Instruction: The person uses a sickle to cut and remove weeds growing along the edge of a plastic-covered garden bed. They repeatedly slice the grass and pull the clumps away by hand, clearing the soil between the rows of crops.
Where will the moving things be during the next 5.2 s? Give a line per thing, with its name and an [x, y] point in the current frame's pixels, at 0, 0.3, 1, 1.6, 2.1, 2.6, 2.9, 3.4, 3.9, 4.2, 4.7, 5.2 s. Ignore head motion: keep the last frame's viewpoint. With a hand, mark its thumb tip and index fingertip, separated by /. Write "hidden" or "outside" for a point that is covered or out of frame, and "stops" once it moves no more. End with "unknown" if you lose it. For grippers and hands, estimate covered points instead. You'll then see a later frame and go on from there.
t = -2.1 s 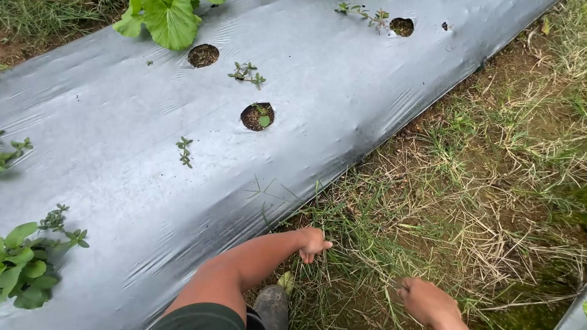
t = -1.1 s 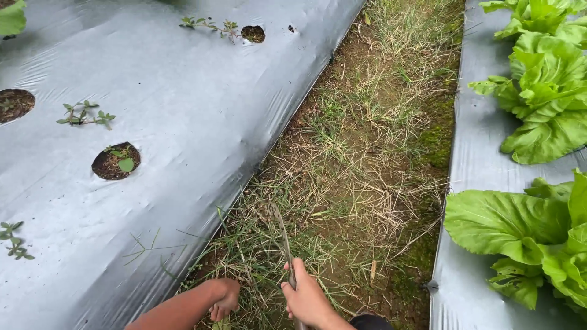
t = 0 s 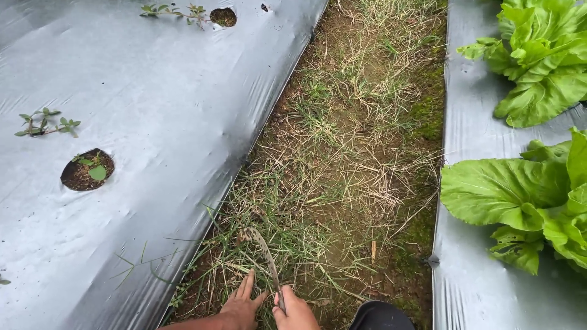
curved sickle with wooden handle: [279, 289] [299, 278] [280, 295] [294, 275] [372, 251] [501, 295] [510, 299] [480, 268] [431, 243] [387, 218] [281, 278] [296, 269]
left hand: [245, 323]/[268, 290] outside/[272, 293] [262, 327]/[273, 294] [279, 288]/[289, 284] [341, 241]/[347, 245] [471, 239]/[473, 250] [495, 259]/[486, 274] [455, 237]/[447, 255] [405, 205]/[399, 226] [338, 184]/[337, 203] [229, 272]/[226, 286] [241, 302]/[246, 293]
right hand: [275, 309]/[278, 304] [295, 298]/[295, 290] [281, 318]/[281, 307] [293, 295]/[294, 290] [362, 264]/[363, 261] [488, 288]/[486, 301] [500, 294]/[495, 308] [471, 269]/[467, 282] [423, 239]/[421, 250] [370, 228]/[365, 231] [275, 293]/[278, 303] [290, 287]/[290, 292]

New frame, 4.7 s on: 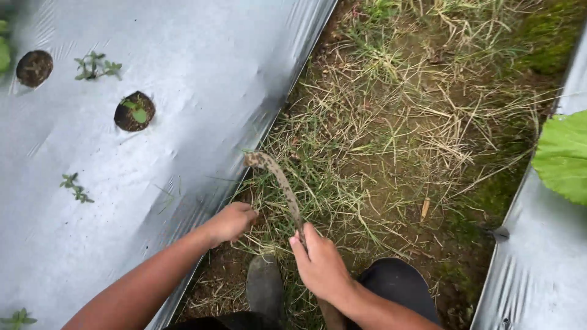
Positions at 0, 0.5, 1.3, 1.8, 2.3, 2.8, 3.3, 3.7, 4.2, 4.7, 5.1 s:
curved sickle with wooden handle: [299, 226] [318, 220] [322, 229] [330, 224] [336, 224] [316, 218] [318, 225] [319, 219] [319, 217] [313, 220] [316, 215]
clump of green grass: [273, 188] [273, 188] [273, 188] [278, 212] [283, 213] [267, 215] [263, 224] [257, 228] stops
left hand: [256, 212]/[253, 224] [274, 237]/[279, 230] [268, 218]/[268, 192] [271, 226]/[283, 217] [275, 224]/[284, 217] [270, 222]/[268, 210] [265, 224]/[254, 222] [254, 236]/[253, 235] [252, 239]/[248, 231] stops
right hand: [291, 240]/[294, 249] [309, 236]/[309, 240] [316, 239]/[317, 246] [323, 234]/[327, 241] [329, 237]/[332, 244] [316, 229]/[316, 236] [312, 231]/[321, 234] [315, 225]/[320, 234] [316, 222]/[323, 236] [314, 228]/[319, 240] [313, 220]/[317, 231]

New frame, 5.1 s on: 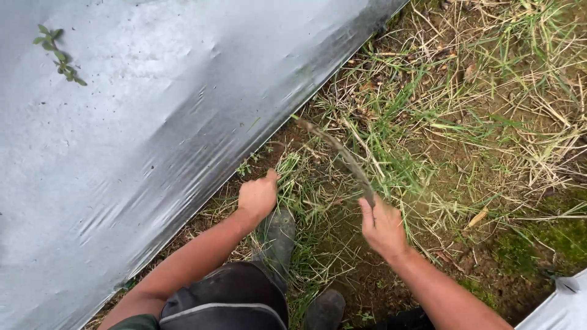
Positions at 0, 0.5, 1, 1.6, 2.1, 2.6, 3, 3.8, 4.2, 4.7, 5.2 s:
curved sickle with wooden handle: [369, 192] [358, 192] [362, 197] [373, 193] [387, 195] [384, 188] [376, 194] [365, 208] [369, 206] [369, 207] [380, 233]
clump of green grass: [286, 179] [284, 187] [283, 187] [281, 193] [293, 194] [263, 197] [258, 193] [262, 192] [258, 193] [256, 197] [251, 213]
left hand: [277, 186]/[272, 177] [271, 196]/[267, 189] [265, 201]/[266, 189] [258, 207]/[259, 201] [331, 187]/[316, 162] [322, 206]/[305, 189] [293, 186]/[289, 170] [286, 189]/[284, 188] [286, 190]/[284, 189] [282, 195]/[280, 196] [268, 211]/[259, 220]
right hand: [364, 198]/[361, 210] [354, 198]/[358, 199] [359, 198]/[364, 211] [376, 205]/[378, 217] [390, 196]/[391, 205] [378, 199]/[378, 202] [370, 205]/[373, 209] [362, 218]/[364, 219] [364, 215]/[367, 213] [368, 215]/[366, 229] [382, 241]/[377, 242]

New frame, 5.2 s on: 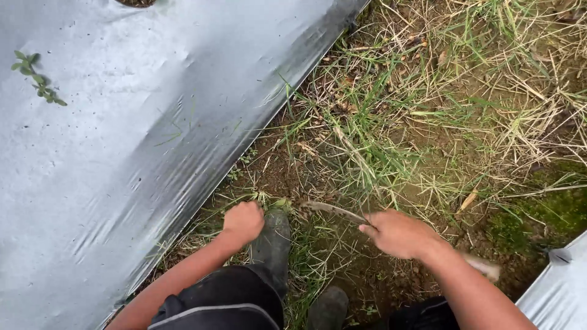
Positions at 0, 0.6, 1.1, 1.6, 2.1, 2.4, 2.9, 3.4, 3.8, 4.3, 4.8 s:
curved sickle with wooden handle: [369, 223] [400, 173] [454, 146] [421, 157] [423, 159] [426, 161] [441, 162] [431, 160] [415, 159] [383, 164] [383, 173]
clump of green grass: [240, 215] [255, 216] stops
dry pale twig: [354, 153] [354, 153] [354, 153] [329, 155] [331, 168] [309, 185] [304, 219] stops
clump of long green grass: [301, 126] [301, 126] [301, 126] [301, 126] [301, 126] [301, 126] [301, 126] [345, 145] [323, 147] [297, 140] [275, 142]
left hand: [261, 214]/[254, 224] [325, 157]/[322, 155] [335, 112]/[346, 97] [350, 134]/[345, 113] [335, 152]/[336, 145] [329, 229]/[320, 209] [313, 74]/[314, 69] [335, 129]/[352, 127] [336, 131]/[333, 122] [325, 129]/[313, 108] [319, 123]/[317, 110]
right hand: [371, 230]/[368, 232] [397, 184]/[392, 188] [438, 156]/[427, 167] [412, 163]/[404, 174] [413, 166]/[407, 176] [417, 168]/[411, 176] [431, 169]/[422, 173] [421, 167]/[409, 171] [409, 168]/[396, 176] [379, 173]/[374, 170] [379, 182]/[387, 165]

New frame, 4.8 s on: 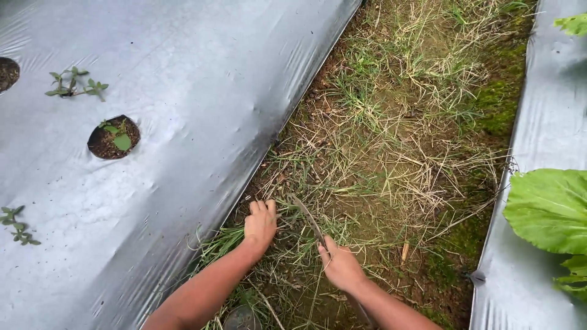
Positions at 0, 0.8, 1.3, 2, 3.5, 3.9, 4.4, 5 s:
curved sickle with wooden handle: [324, 243] [322, 239] [324, 243] [328, 238] [321, 223] [329, 224] [324, 227] [317, 233]
clump of long green grass: [234, 238] [225, 234] [219, 236] [216, 238] [216, 242] stops
left hand: [268, 214]/[265, 205] [260, 211]/[264, 206] [259, 214]/[261, 206] [259, 216]/[262, 213] [266, 217]/[261, 218] stops
right hand: [321, 250]/[326, 235] [321, 248]/[326, 233] [318, 251]/[319, 248] [323, 244]/[323, 228] [319, 234]/[314, 242] [320, 230]/[319, 239] [319, 234]/[315, 242] [315, 239]/[312, 247]

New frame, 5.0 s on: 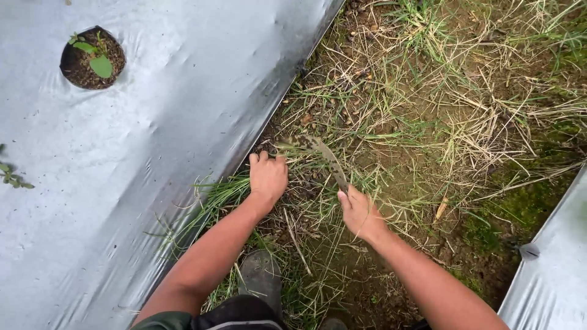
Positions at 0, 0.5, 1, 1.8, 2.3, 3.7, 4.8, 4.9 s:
curved sickle with wooden handle: [345, 188] [362, 180] [367, 168] [361, 175] [347, 185] [336, 191] [362, 188] [376, 183]
clump of long green grass: [231, 192] [229, 191] [233, 197] [259, 188] [262, 191] [261, 204] stops
left hand: [283, 167]/[279, 167] [284, 168]/[278, 168] [298, 178]/[287, 171] [313, 175]/[316, 165] [311, 179]/[309, 173] [305, 197]/[313, 176] [309, 187]/[307, 178] [309, 188]/[307, 181]
right hand: [342, 195]/[337, 203] [353, 186]/[343, 196] [361, 174]/[354, 185] [357, 182]/[353, 192] [342, 190]/[342, 198] [328, 194]/[320, 193] [358, 196]/[354, 206] [367, 186]/[362, 195]

